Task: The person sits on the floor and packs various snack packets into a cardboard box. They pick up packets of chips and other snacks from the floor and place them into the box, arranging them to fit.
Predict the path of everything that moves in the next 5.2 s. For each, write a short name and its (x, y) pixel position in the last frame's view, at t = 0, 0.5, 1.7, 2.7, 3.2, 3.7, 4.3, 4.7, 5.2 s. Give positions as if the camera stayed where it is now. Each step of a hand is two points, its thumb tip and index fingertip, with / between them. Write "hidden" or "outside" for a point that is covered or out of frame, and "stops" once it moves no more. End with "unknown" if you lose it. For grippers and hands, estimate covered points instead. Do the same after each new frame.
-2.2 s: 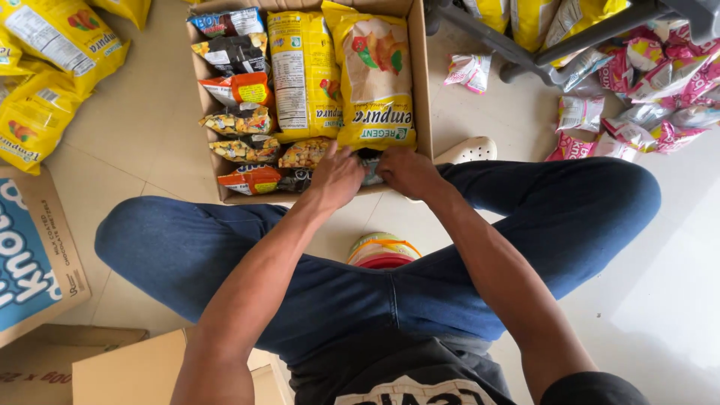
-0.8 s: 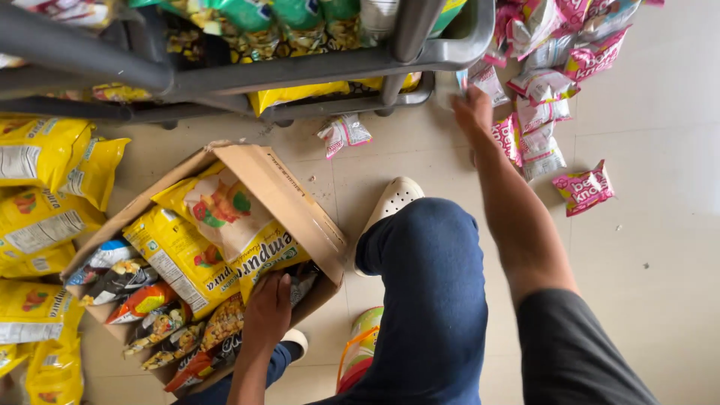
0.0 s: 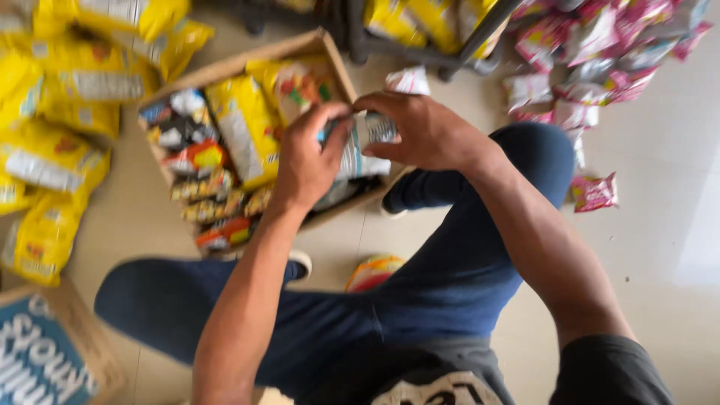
small silver and light-blue snack packet: (362, 144) (342, 197) hidden hidden (347, 175) stops
small pink and white snack packet: (574, 150) (574, 150) (574, 150) (587, 171) (584, 156) (442, 98) (376, 131) (400, 143) (397, 167)
pink Berry Knots packet: (533, 117) (533, 117) (533, 117) (533, 117) (582, 121) (439, 116) stops
left hand: (350, 128)/(347, 116) (331, 198)/(325, 183) (346, 203)/(344, 195) (441, 167)/(440, 166) (468, 156)/(466, 154) (433, 126)/(424, 60) (365, 143)/(359, 114) (381, 155)/(379, 150) (348, 147)/(348, 143)
right hand: (369, 153)/(357, 107) (347, 192)/(333, 182) (347, 201)/(344, 200) (579, 181)/(603, 171) (579, 160)/(595, 156) (461, 123)/(463, 77) (367, 146)/(372, 124) (395, 173)/(393, 164) (368, 147)/(371, 149)

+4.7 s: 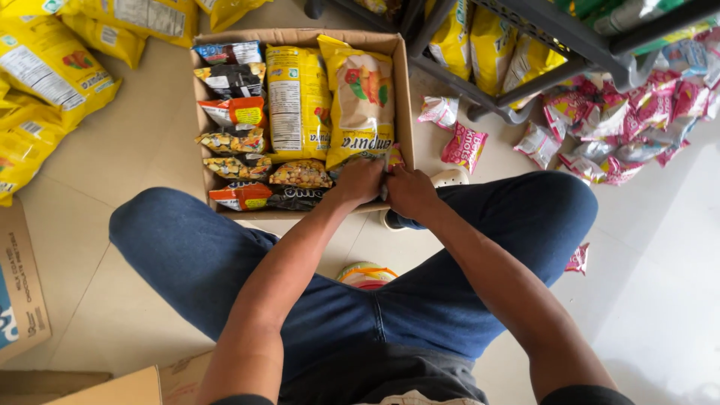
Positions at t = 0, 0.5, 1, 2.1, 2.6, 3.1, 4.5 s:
open cardboard box of snacks: (302, 124) (302, 124) (302, 124) (302, 124) (302, 124) (302, 124) (251, 115)
small pink and white snack packet: (391, 163) (378, 190) (215, 125) stops
yellow Regent Tempura bag: hidden hidden outside outside outside (111, 12) (33, 125)
left hand: (380, 176)/(377, 171) (354, 167)/(354, 162) (192, 152)/(163, 130) outside outside (109, 4)/outside (156, 146)/(152, 150)
right hand: (391, 198)/(390, 188) (374, 170)/(375, 172) (287, 155)/(289, 146) outside outside (262, 55)/(255, 39) (344, 91)/(358, 81)

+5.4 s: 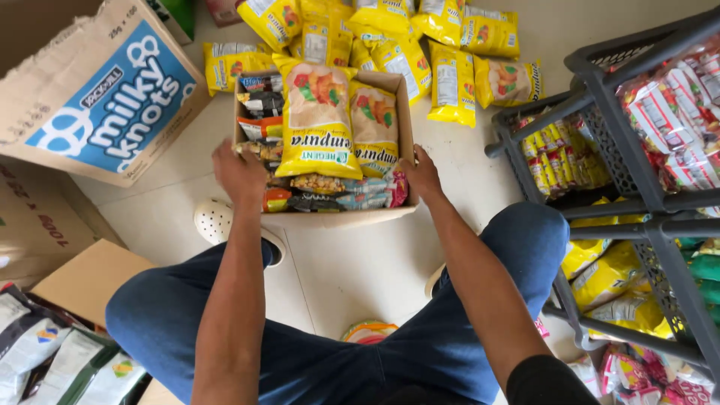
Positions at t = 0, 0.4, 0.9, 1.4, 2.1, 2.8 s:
open cardboard box of snacks: (322, 146) (341, 127) stops
yellow Regent Tempura bag: (385, 13) (385, 13) (385, 13) (385, 13) outside (401, 86)
colorful plastic bucket with orange handle: (369, 334) (392, 334) hidden hidden (389, 221) (389, 221)
left hand: (245, 149)/(229, 139) (407, 319)/(406, 311) unknown
right hand: (400, 162)/(418, 145) (461, 126)/(459, 104) (419, 142)/(414, 121) (423, 48)/(427, 46) outside (409, 96)/(431, 51)

